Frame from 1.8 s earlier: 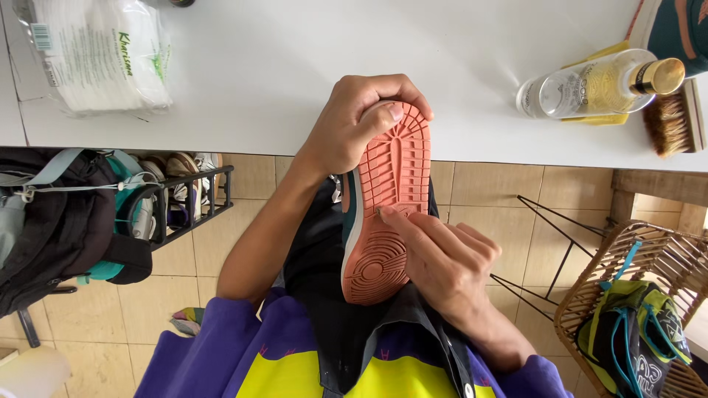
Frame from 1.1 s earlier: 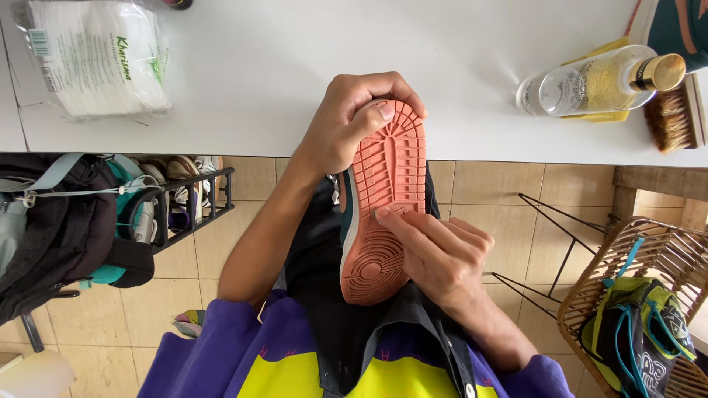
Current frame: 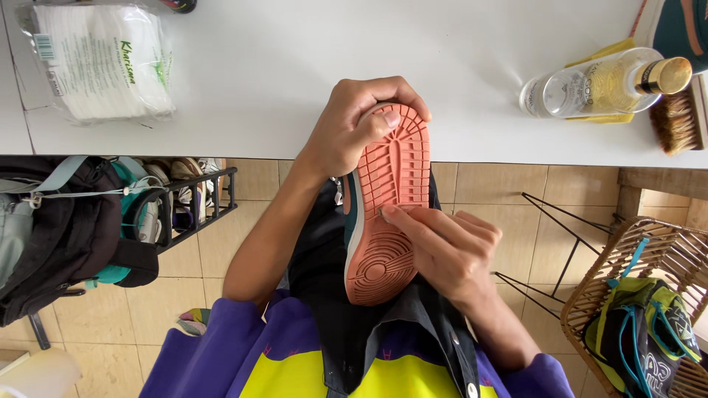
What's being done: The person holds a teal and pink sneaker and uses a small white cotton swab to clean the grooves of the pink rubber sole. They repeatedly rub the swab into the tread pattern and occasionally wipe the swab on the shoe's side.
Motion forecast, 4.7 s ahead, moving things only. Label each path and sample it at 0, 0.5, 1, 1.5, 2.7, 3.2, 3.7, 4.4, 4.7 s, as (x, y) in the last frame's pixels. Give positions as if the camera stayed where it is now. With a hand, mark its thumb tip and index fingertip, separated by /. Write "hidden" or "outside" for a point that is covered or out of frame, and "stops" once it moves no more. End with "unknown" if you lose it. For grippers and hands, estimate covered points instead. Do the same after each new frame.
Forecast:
right hand: (427, 210)/(390, 213) (429, 208)/(387, 208) (424, 211)/(386, 209) (423, 208)/(385, 210) (426, 204)/(389, 206) (418, 197)/(389, 203) (421, 196)/(386, 202) (419, 198)/(388, 207) (414, 200)/(384, 209)

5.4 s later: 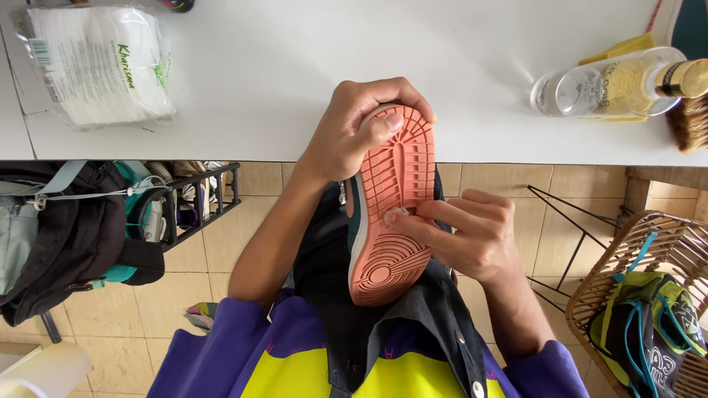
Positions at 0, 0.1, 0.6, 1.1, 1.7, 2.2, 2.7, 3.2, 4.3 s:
right hand: (424, 205)/(392, 219) (423, 204)/(393, 214) (421, 208)/(394, 220) (417, 207)/(391, 219) (418, 208)/(387, 220) (422, 198)/(392, 210) (433, 199)/(413, 212) stops

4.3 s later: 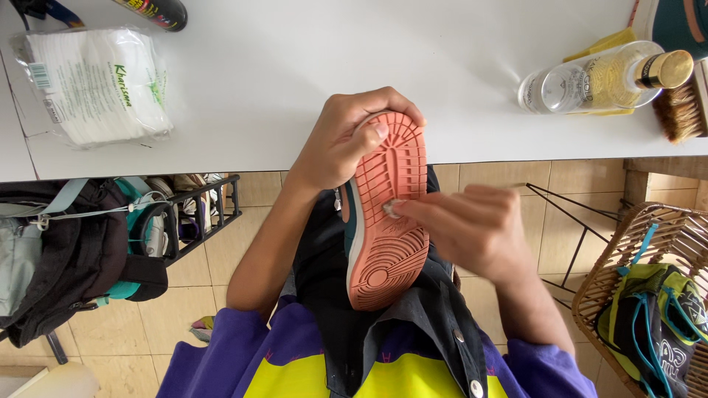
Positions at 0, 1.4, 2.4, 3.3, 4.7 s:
teal and pink sneaker: (384, 210) (390, 202) (394, 201) (396, 205) (398, 205)
small white cotton swab: (391, 209) (447, 133) (457, 136) (448, 153) (462, 167)
left hand: (386, 134)/(418, 129) (450, 139)/(449, 131) (445, 154)/(444, 145) (463, 174)/(458, 137) (465, 176)/(463, 170)
right hand: (424, 206)/(407, 215) (440, 151)/(447, 123) (454, 143)/(480, 142) (451, 141)/(450, 150) (469, 164)/(460, 170)

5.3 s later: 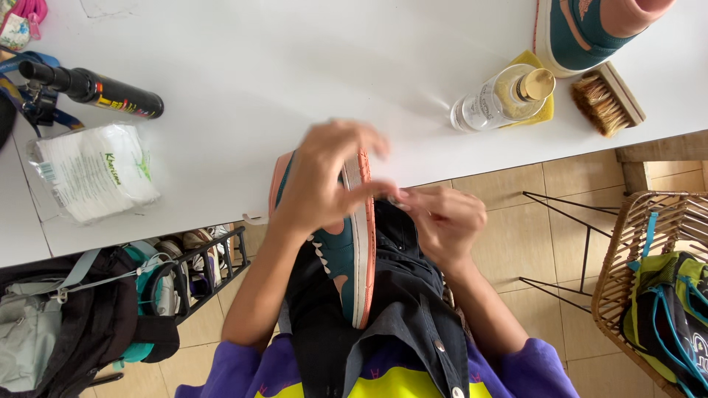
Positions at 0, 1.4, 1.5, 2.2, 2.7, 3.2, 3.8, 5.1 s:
teal and pink sneaker: (345, 234) (317, 250) (318, 249) (324, 248) (324, 248) (323, 247) stops
small white cotton swab: (395, 199) (312, 238) (314, 237) (329, 240) (332, 242) (326, 238) (329, 236) (329, 230)
left hand: (404, 191)/(384, 157) (308, 173)/(349, 165) (308, 170)/(351, 163) (318, 171)/(356, 163) (317, 173)/(357, 165) (318, 168)/(358, 163) stops
right hand: (400, 198)/(402, 203) (349, 225)/(317, 236) (358, 226)/(321, 238) (357, 233)/(335, 240) (351, 242)/(338, 242) (347, 237)/(332, 238) (355, 229)/(336, 239) (354, 224)/(335, 229)

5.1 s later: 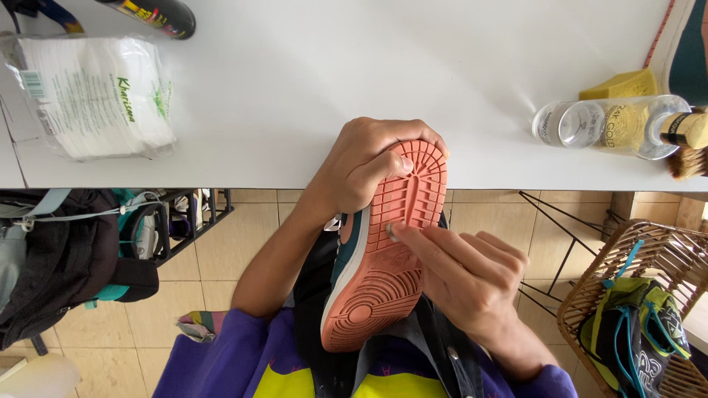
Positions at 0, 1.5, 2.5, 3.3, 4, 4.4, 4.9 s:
right hand: (420, 230)/(401, 233) (395, 246)/(396, 230) (410, 226)/(397, 228) (442, 234)/(409, 235) (423, 216)/(397, 222) (430, 220)/(400, 225) (421, 226)/(399, 228)

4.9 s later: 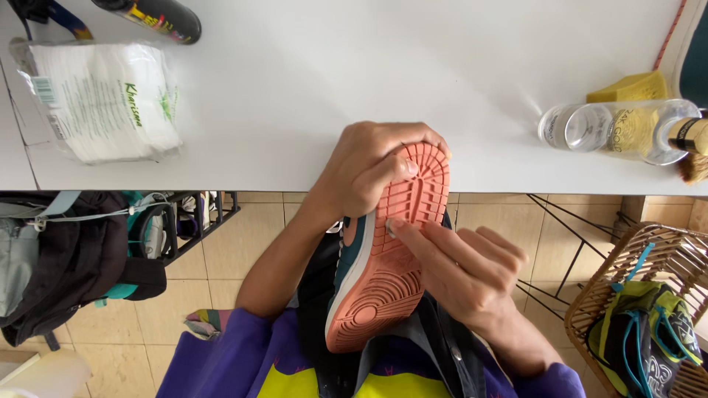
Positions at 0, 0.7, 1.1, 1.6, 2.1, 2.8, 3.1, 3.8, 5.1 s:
right hand: (424, 229)/(402, 231) (427, 233)/(407, 230) (437, 220)/(403, 225) (441, 219)/(406, 221) (439, 221)/(408, 227) (436, 219)/(407, 221) (431, 215)/(404, 219) (408, 221)/(394, 221) (426, 252)/(392, 240)

